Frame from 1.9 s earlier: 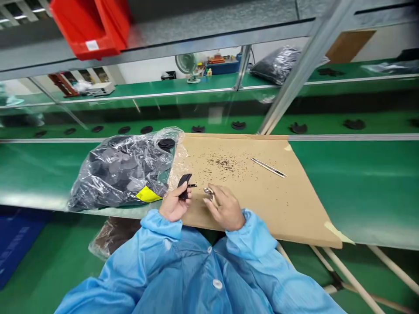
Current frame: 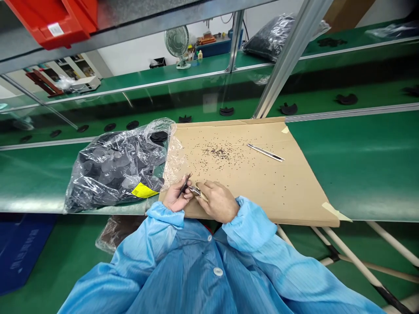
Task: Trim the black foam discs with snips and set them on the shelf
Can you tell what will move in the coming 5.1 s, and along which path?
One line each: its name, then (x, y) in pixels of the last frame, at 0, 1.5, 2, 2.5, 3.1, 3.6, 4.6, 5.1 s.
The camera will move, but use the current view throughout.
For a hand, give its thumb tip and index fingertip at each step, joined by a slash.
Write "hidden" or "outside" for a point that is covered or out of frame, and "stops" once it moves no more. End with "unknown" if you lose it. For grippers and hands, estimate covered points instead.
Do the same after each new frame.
metal snips: (196, 191) (174, 142) (176, 140) (178, 137) (204, 182) (212, 177) (214, 178) (210, 183)
curved black piece with tab: (185, 185) (188, 185) hidden hidden (194, 179) stops
black foam disc: hidden hidden (166, 136) (178, 139) (198, 180) (201, 182) (198, 184) (194, 180)
left hand: (187, 178)/(190, 175) (178, 181)/(182, 177) unknown
right hand: (197, 196)/(197, 188) (176, 148)/(174, 144) (159, 135)/(163, 136) (172, 144)/(173, 141) (203, 188)/(198, 178) (204, 181)/(204, 175) (201, 185)/(206, 179) (200, 184)/(200, 180)

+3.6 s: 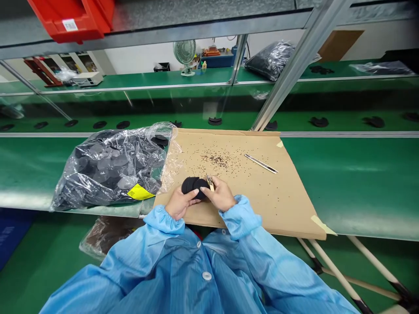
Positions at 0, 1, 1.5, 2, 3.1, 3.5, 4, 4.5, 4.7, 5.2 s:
metal snips: (210, 183) (212, 185) (208, 189) (210, 194) (232, 173) (228, 171) (211, 179) (207, 183) stops
curved black piece with tab: (189, 186) (190, 188) (189, 185) (193, 188) (140, 125) stops
curved black piece with tab: (177, 125) (177, 125) (177, 125) (177, 125) (170, 125) (176, 112) (184, 173) (186, 177) stops
black foam disc: (198, 188) (194, 190) (191, 186) (194, 189) (140, 125) stops
left hand: (199, 190)/(197, 183) (201, 190)/(198, 184) (192, 184)/(194, 184) (194, 188)/(197, 186) (173, 126)/(165, 118) (178, 115)/(177, 112) (191, 172)/(187, 168) (192, 178)/(190, 172) stops
right hand: (202, 187)/(202, 181) (199, 191)/(205, 185) (199, 190)/(199, 185) (201, 191)/(200, 191) (222, 169)/(222, 173) (216, 173)/(222, 164) (207, 181)/(207, 169) (203, 186)/(203, 175) stops

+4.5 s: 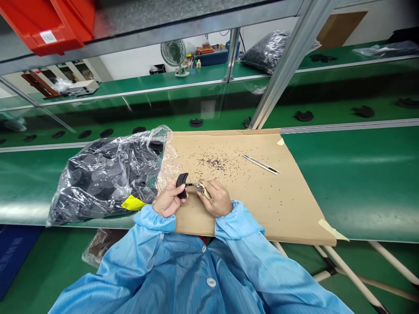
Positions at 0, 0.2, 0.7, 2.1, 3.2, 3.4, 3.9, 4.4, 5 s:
metal snips: (202, 189) (202, 190) (201, 189) (197, 191) (205, 185) (225, 173) (160, 187) (174, 173) (205, 186)
curved black piece with tab: (181, 184) (182, 184) (182, 183) (185, 187) (189, 183) (188, 182) (153, 219) (143, 208) (180, 192)
black foam disc: hidden hidden hidden hidden hidden hidden hidden (167, 182) (188, 188)
left hand: (186, 186)/(184, 179) (186, 186)/(184, 179) (187, 185)/(184, 178) (186, 183)/(187, 176) (187, 180)/(186, 176) (186, 183)/(183, 178) (160, 222)/(166, 217) (150, 206)/(155, 201) (189, 191)/(188, 183)
right hand: (199, 193)/(198, 181) (199, 193)/(198, 182) (201, 191)/(197, 184) (197, 196)/(194, 184) (205, 188)/(202, 179) (216, 174)/(220, 166) (162, 190)/(159, 188) (165, 180)/(168, 178) (192, 187)/(197, 188)

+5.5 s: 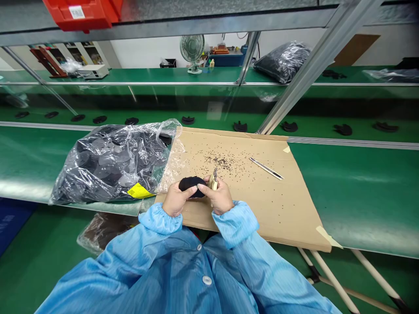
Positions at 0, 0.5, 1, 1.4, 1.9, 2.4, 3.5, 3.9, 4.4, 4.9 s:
metal snips: (214, 180) (210, 186) (205, 193) (235, 178) (230, 178) (227, 179) (211, 188) (208, 191) (205, 192) (212, 186)
curved black piece with tab: (190, 186) (191, 184) (192, 188) (172, 142) (173, 120) (154, 120) stops
curved black piece with tab: (188, 120) (188, 120) (188, 120) (188, 120) (188, 120) (189, 114) (189, 186) (188, 189) (187, 189) (187, 183)
black foam disc: (193, 186) (191, 184) (191, 188) (171, 145) (162, 131) (154, 120) stops
left hand: (197, 187)/(197, 181) (191, 182)/(193, 181) (193, 189)/(195, 186) (175, 146)/(170, 135) (173, 119)/(169, 115) (189, 120)/(183, 113) (191, 184)/(191, 181) (189, 189)/(189, 183) (188, 189)/(188, 183) (189, 183)/(187, 177)
right hand: (198, 185)/(204, 180) (199, 188)/(198, 182) (198, 192)/(193, 190) (225, 173)/(228, 170) (223, 176)/(224, 171) (221, 177)/(221, 171) (208, 188)/(206, 179) (204, 192)/(201, 183) (205, 193)/(200, 186) (210, 189)/(206, 190)

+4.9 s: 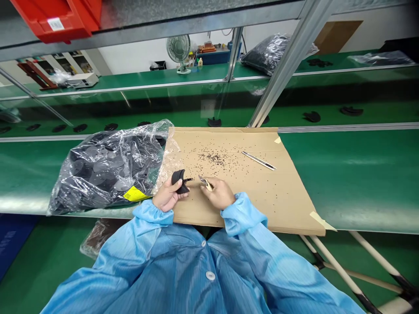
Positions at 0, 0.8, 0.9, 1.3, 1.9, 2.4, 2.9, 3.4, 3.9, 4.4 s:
metal snips: (206, 183) (199, 186) (195, 190) (189, 193) (190, 195) (206, 181) (182, 158) (186, 151) (189, 144) (212, 181)
curved black piece with tab: (179, 181) (177, 182) (177, 185) (178, 189) (180, 189) (177, 184) (168, 186) (169, 187) (170, 186) (188, 185)
black foam disc: hidden hidden hidden hidden hidden hidden hidden hidden (179, 149) (199, 189)
left hand: (183, 181)/(181, 176) (178, 176)/(179, 172) (179, 178)/(181, 174) (182, 180)/(184, 177) (186, 180)/(187, 179) (174, 182)/(175, 179) (175, 190)/(175, 186) (174, 189)/(176, 188) (173, 183)/(178, 183) (194, 185)/(196, 185)
right hand: (204, 186)/(201, 187) (201, 190)/(197, 187) (196, 192)/(193, 191) (195, 196)/(192, 196) (199, 197)/(196, 197) (197, 175)/(196, 176) (180, 163)/(179, 160) (159, 140)/(157, 135) (182, 151)/(182, 146) (210, 186)/(202, 183)

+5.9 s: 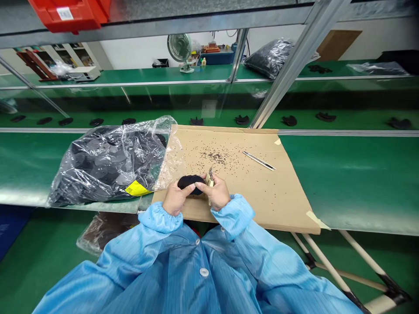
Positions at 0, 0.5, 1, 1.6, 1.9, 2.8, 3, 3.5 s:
metal snips: (210, 178) (208, 183) (216, 172) (225, 170) (223, 171) (207, 179) (202, 184) (201, 183)
curved black piece with tab: (189, 184) (189, 182) (188, 172) (168, 133) (161, 118) stops
curved black piece with tab: (196, 122) (196, 122) (196, 122) (196, 122) (200, 118) (183, 173) (182, 178) (183, 178)
black foam disc: (192, 184) (191, 182) (188, 172) (168, 133) (161, 118) stops
left hand: (197, 185)/(198, 178) (190, 181)/(193, 180) (192, 170)/(189, 163) (179, 114)/(175, 108) (197, 124)/(190, 116) (183, 175)/(182, 168) (183, 180)/(183, 173) (184, 179)/(184, 173)
right hand: (196, 184)/(201, 178) (198, 185)/(197, 181) (210, 173)/(209, 171) (218, 167)/(218, 167) (217, 168)/(217, 168) (204, 181)/(202, 171) (199, 187)/(198, 177) (203, 187)/(198, 180)

